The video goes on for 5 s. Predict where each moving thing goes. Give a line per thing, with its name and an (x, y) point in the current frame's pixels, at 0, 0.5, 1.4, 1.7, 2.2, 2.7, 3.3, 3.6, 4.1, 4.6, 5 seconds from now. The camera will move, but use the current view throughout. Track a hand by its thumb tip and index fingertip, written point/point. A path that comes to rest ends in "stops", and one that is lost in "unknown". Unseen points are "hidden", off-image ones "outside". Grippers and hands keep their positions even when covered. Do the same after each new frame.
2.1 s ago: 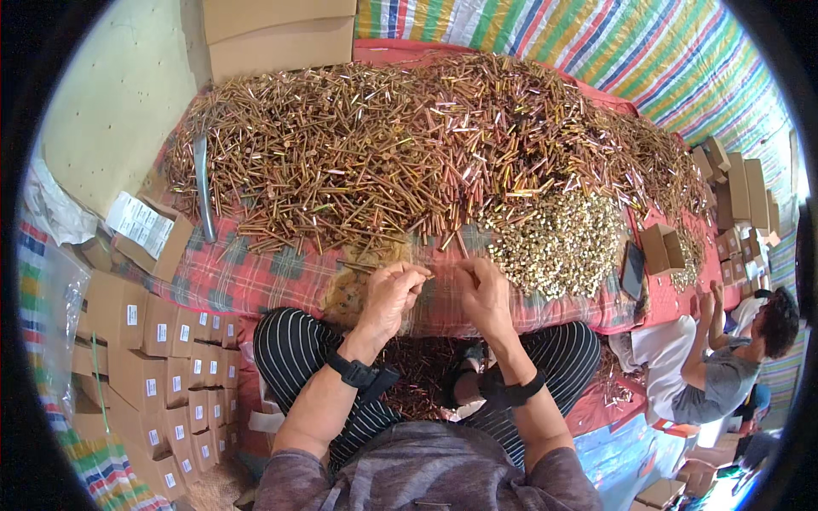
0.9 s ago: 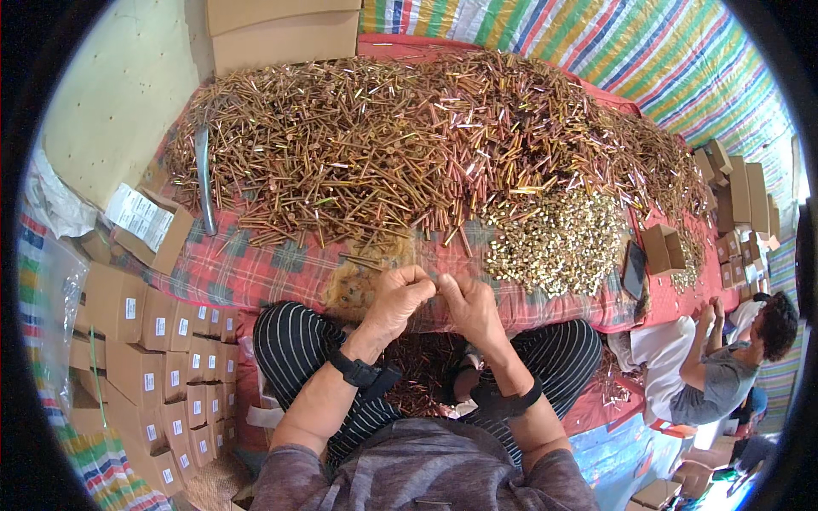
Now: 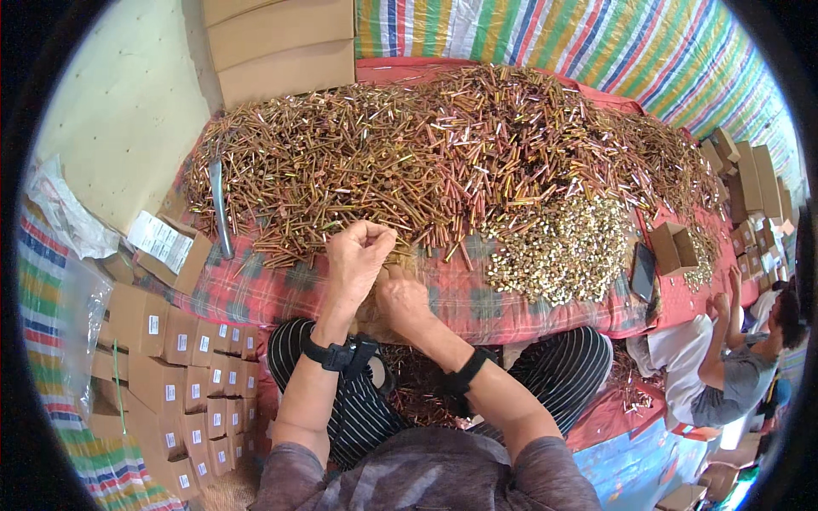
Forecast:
brass-colored anchor bolt: hidden (433, 264) (435, 270) (430, 276) (446, 290) (440, 277) (441, 276) (440, 279) (442, 280) hidden hidden
copper-colored metal sleeve: hidden hidden (461, 272) (455, 276) (456, 292) (443, 277) (443, 276) (442, 279) (443, 280) hidden hidden
left hand: (391, 233)/(390, 238) (435, 269)/(435, 279) (438, 272)/(443, 271) (438, 278)/(441, 275) (454, 296)/(458, 291) (441, 276)/(446, 278) (442, 276)/(445, 276) (445, 280)/(447, 278) (447, 283)/(449, 282) (433, 287)/(437, 276) (420, 262)/(415, 259)
right hand: (387, 287)/(389, 281) (445, 277)/(451, 275) (475, 285)/(475, 276) (474, 287)/(474, 276) (461, 307)/(459, 295) (495, 275)/(497, 273) (462, 278)/(460, 274) (456, 281)/(456, 277) (455, 276)/(459, 280) (453, 253)/(464, 256) (456, 236)/(469, 236)

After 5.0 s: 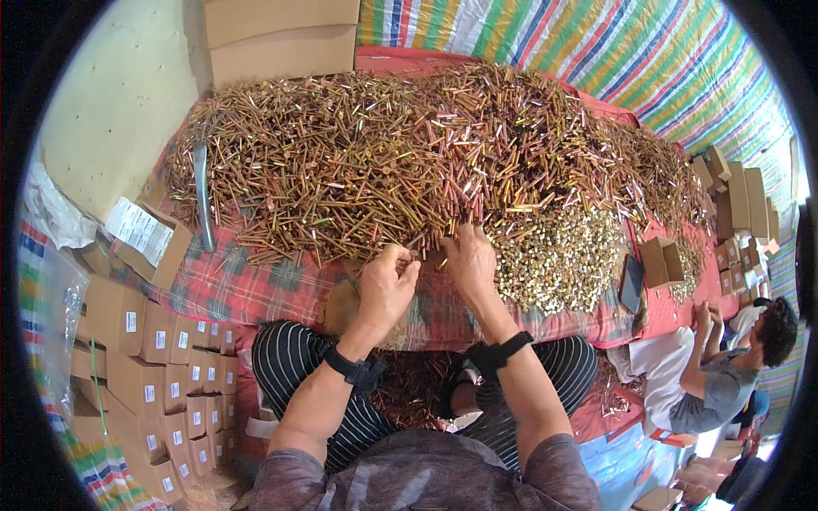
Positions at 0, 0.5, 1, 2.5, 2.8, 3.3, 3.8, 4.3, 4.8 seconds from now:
brass-colored anchor bolt: (410, 257) (408, 254) (423, 263) (424, 272) (429, 270) (431, 275) (433, 280) (436, 284) hidden
copper-colored metal sleeve: hidden (456, 241) (450, 271) (427, 273) (432, 270) (433, 275) (435, 280) (438, 284) hidden
left hand: (413, 264)/(407, 261) (409, 258)/(409, 250) (422, 266)/(429, 260) (428, 270)/(431, 269) (432, 273)/(436, 273) (433, 277)/(438, 277) (437, 284)/(441, 282) (443, 293)/(444, 293) (439, 274)/(445, 256)
right hand: (450, 238)/(463, 239) (463, 256)/(467, 246) (462, 284)/(461, 269) (486, 272)/(484, 263) (465, 275)/(468, 263) (449, 281)/(450, 270) (450, 284)/(451, 282) (453, 281)/(456, 294) (518, 228)/(520, 209)

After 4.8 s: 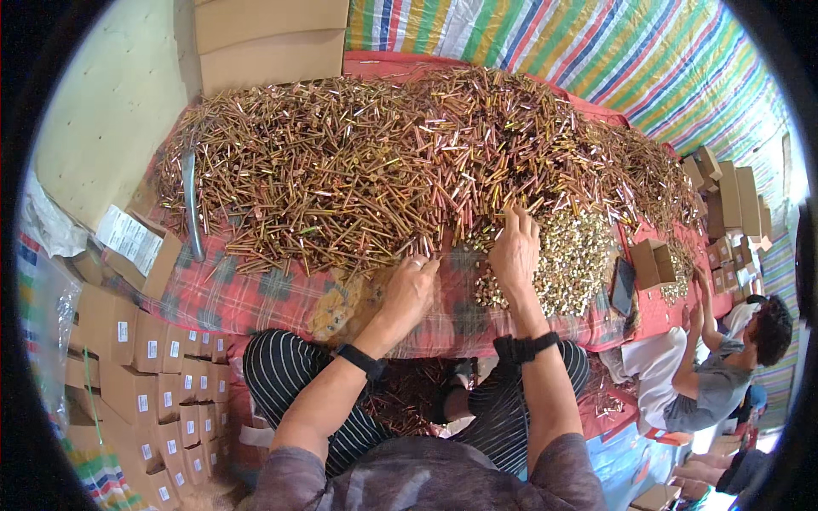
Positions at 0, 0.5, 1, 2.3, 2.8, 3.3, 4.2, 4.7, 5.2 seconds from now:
brass-colored anchor bolt: hidden (417, 264) (425, 277) (419, 281) (425, 287) (428, 291) hidden hidden hidden
copper-colored metal sleeve: hidden hidden (440, 274) (422, 281) (428, 287) (430, 291) hidden hidden hidden
left hand: (428, 280)/(434, 262) (416, 271)/(423, 266) (428, 283)/(435, 273) (417, 283)/(423, 280) (422, 288)/(426, 288) (424, 290)/(427, 290) (436, 316)/(433, 320) (387, 266)/(385, 261) (431, 286)/(437, 283)
right hand: (507, 232)/(509, 214) (478, 257)/(470, 238) (457, 289)/(452, 265) (471, 295)/(470, 289) (450, 292)/(448, 286) (447, 292)/(446, 285) (451, 287)/(457, 307) (454, 280)/(470, 268) (459, 278)/(469, 258)

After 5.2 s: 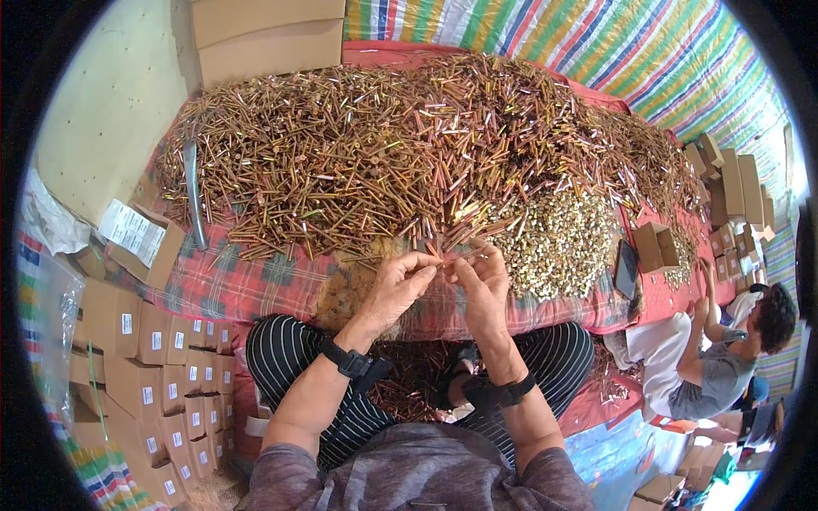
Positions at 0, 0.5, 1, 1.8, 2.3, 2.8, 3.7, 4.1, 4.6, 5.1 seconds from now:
brass-colored anchor bolt: (435, 263) (437, 268) (438, 273) (432, 269) (425, 274) (428, 279) hidden hidden hidden hidden
copper-colored metal sleeve: (465, 255) (463, 264) (458, 271) (434, 269) (427, 273) (430, 279) hidden hidden hidden hidden
golden metal sleeve: (433, 253) (433, 253) (433, 253) (433, 253) (433, 253) (433, 253) (433, 256) (436, 272) stops
left hand: (433, 269)/(440, 266) (435, 275)/(442, 269) (435, 278)/(443, 271) (431, 273)/(437, 271) (425, 272)/(427, 271) (427, 279)/(426, 282) (404, 235)/(402, 234) (408, 252)/(400, 251) (407, 265)/(399, 259) (371, 227)/(372, 219)
right hand: (461, 260)/(471, 240) (457, 265)/(468, 251) (457, 270)/(468, 258) (483, 254)/(486, 251) (447, 269)/(445, 267) (438, 281)/(442, 282) (442, 266)/(447, 260) (449, 284)/(451, 275) stops

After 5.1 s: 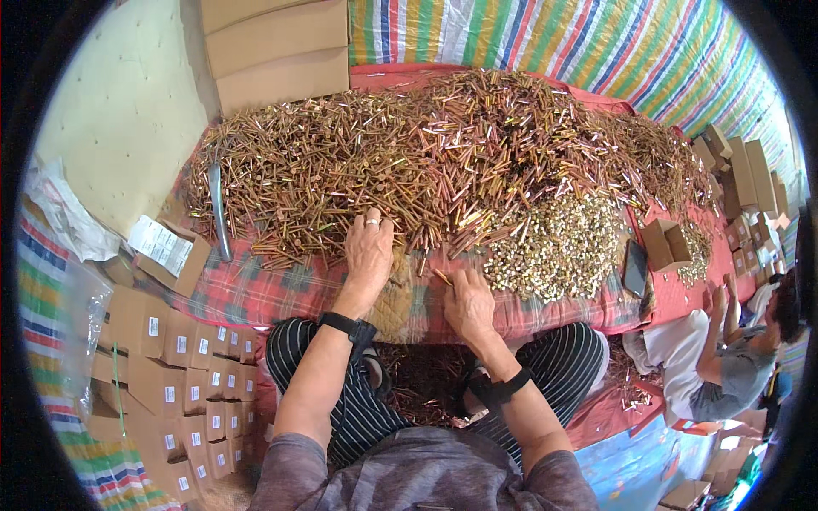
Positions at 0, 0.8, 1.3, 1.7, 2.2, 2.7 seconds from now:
golden metal sleeve: (444, 277) (451, 301) (455, 314) (450, 333) (430, 316) (423, 297)
brass-colored anchor bolt: hidden (420, 284) (421, 299) (426, 326) (422, 315) (418, 298)
left hand: (384, 238)/(385, 231) (427, 286)/(425, 284) (432, 301)/(425, 296) (435, 323)/(437, 321) (427, 313)/(436, 310) (425, 299)/(431, 297)
right hand: (455, 290)/(457, 281) (470, 317)/(470, 305) (476, 326)/(474, 317) (470, 338)/(469, 330) (485, 289)/(482, 280) (480, 282)/(482, 277)

